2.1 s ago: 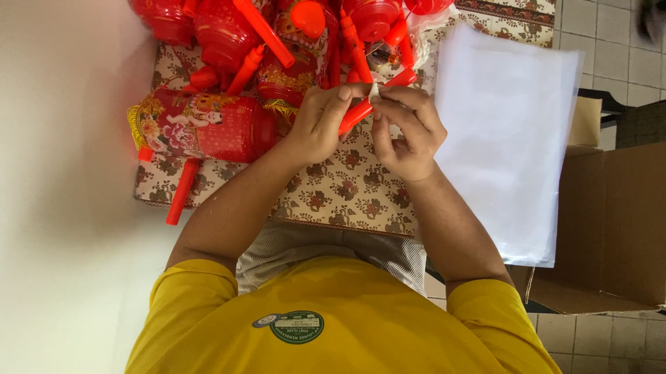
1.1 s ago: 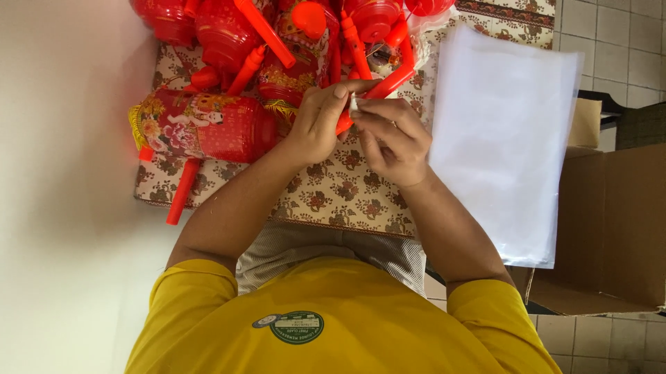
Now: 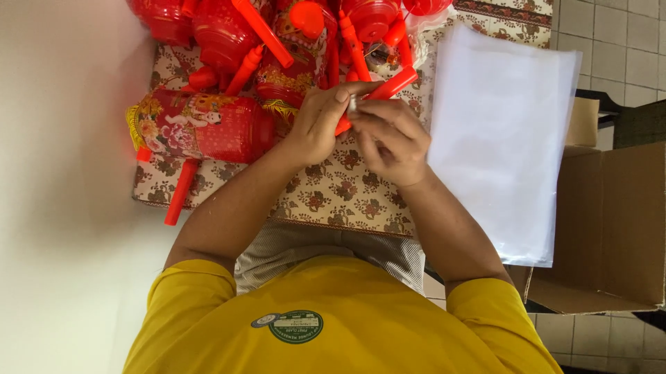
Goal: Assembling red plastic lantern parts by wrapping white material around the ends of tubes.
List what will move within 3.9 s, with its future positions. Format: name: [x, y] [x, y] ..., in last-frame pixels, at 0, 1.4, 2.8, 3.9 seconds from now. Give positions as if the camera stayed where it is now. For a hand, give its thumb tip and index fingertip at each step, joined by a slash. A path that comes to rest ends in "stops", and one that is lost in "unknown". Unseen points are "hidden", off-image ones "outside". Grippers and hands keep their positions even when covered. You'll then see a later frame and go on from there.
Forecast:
red plastic tube handle: [370, 100] [381, 94] stops
small white tissue wad: [352, 104] [363, 103] [376, 94] [375, 96]
right hand: [364, 122]/[351, 118] [372, 117]/[361, 114] [382, 111]/[373, 105] [381, 113]/[374, 107]

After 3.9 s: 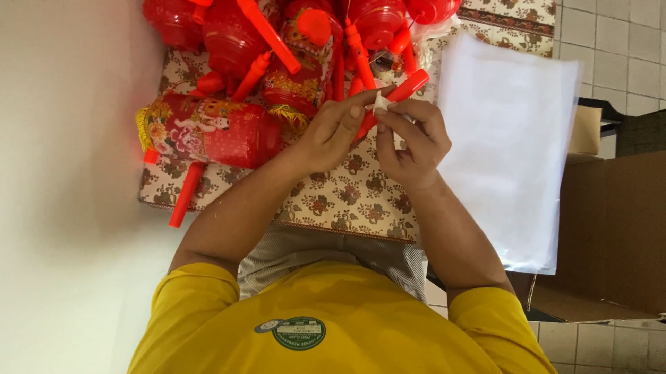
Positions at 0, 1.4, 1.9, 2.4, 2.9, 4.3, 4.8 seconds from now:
small white tissue wad: [381, 103] [373, 108] [374, 107] [380, 104] [371, 111] [371, 107] [365, 113]
left hand: [348, 110]/[388, 94] [348, 102]/[387, 96] [346, 102]/[387, 101] [343, 103]/[387, 99] [346, 104]/[388, 107] [351, 100]/[397, 113] [342, 97]/[389, 102]
right hand: [386, 119]/[380, 113] [378, 122]/[371, 120] [381, 120]/[373, 119] [385, 117]/[377, 117] [379, 125]/[369, 122] stops

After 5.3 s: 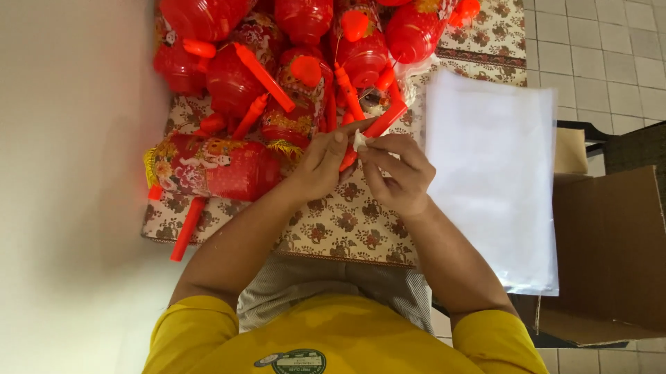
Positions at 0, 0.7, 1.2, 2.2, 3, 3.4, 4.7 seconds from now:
small white tissue wad: [359, 140] [355, 149] [359, 145] [360, 141] [359, 140] [349, 153] [392, 117]
right hand: [368, 155]/[359, 156] [364, 157]/[357, 161] [367, 154]/[358, 157] [366, 154]/[362, 156] [371, 152]/[364, 153] [368, 158]/[352, 160] [402, 133]/[392, 130]

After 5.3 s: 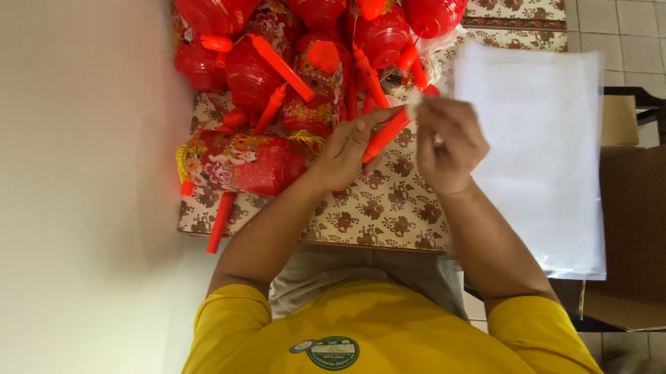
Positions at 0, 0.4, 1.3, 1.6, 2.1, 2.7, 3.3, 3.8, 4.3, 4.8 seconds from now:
small white tissue wad: [414, 102] [420, 100] [405, 103] [408, 103] [418, 99] [419, 101] [397, 118] [423, 100] [415, 107] [382, 128]
left hand: [357, 123]/[392, 113] [353, 122]/[395, 116] [365, 122]/[393, 97] [363, 118]/[395, 101] [355, 118]/[397, 106] [363, 122]/[404, 112] [377, 125]/[407, 104] [400, 140]/[407, 100] [372, 144]/[403, 112] [352, 133]/[393, 110]
right hand: [425, 116]/[411, 113] [423, 113]/[417, 111] [404, 116]/[404, 109] [409, 115]/[406, 110] [415, 117]/[417, 102] [423, 115]/[423, 95] [407, 125]/[407, 118] [423, 113]/[425, 98] [410, 119]/[413, 103] [386, 137]/[388, 121]

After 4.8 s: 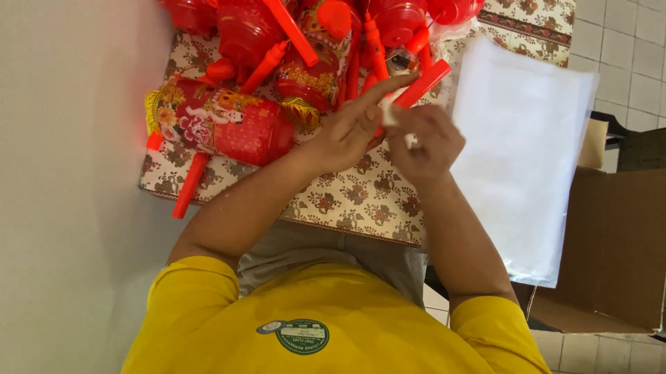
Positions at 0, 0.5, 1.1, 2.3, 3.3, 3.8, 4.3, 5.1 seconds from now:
red plastic tube handle: [404, 101] [391, 116] [396, 110] [396, 106] [392, 115] [392, 117] [394, 119] [398, 120]
small white tissue wad: [388, 112] [410, 107] [415, 101] [394, 117] [407, 114] stops
left hand: [359, 111]/[404, 94] [361, 101]/[407, 102] [363, 111]/[404, 93] [365, 105]/[407, 85] [371, 108]/[407, 86] [370, 106]/[401, 100] [370, 104]/[403, 108] [372, 103]/[403, 110]
right hand: [391, 122]/[396, 106] [406, 119]/[415, 105] [409, 116]/[414, 101] [389, 131]/[395, 120] [406, 119]/[409, 111] [405, 119]/[409, 114] [414, 116]/[408, 111] [412, 120]/[410, 109]

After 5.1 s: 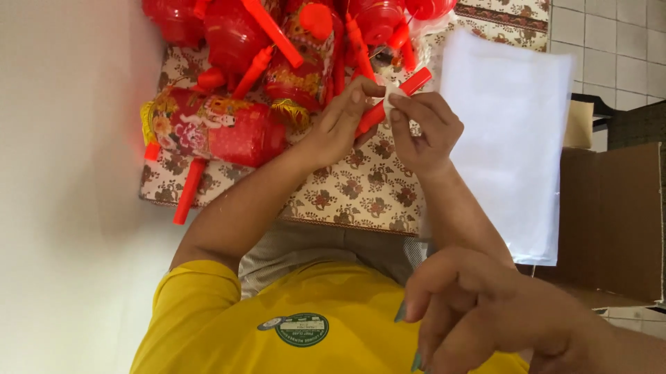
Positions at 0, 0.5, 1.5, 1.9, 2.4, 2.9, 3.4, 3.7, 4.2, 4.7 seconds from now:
small white tissue wad: [392, 99] [394, 99] [387, 97] [387, 100] [390, 91] [413, 84] [382, 99] [422, 78] [378, 107] [401, 91]
right hand: [395, 108]/[392, 97] [396, 106]/[394, 97] [391, 109]/[385, 102] [391, 110]/[384, 103] [398, 103]/[391, 95] [414, 98]/[402, 87] [390, 120]/[382, 115] [419, 96]/[408, 83] [390, 116]/[383, 113] [410, 103]/[398, 93]

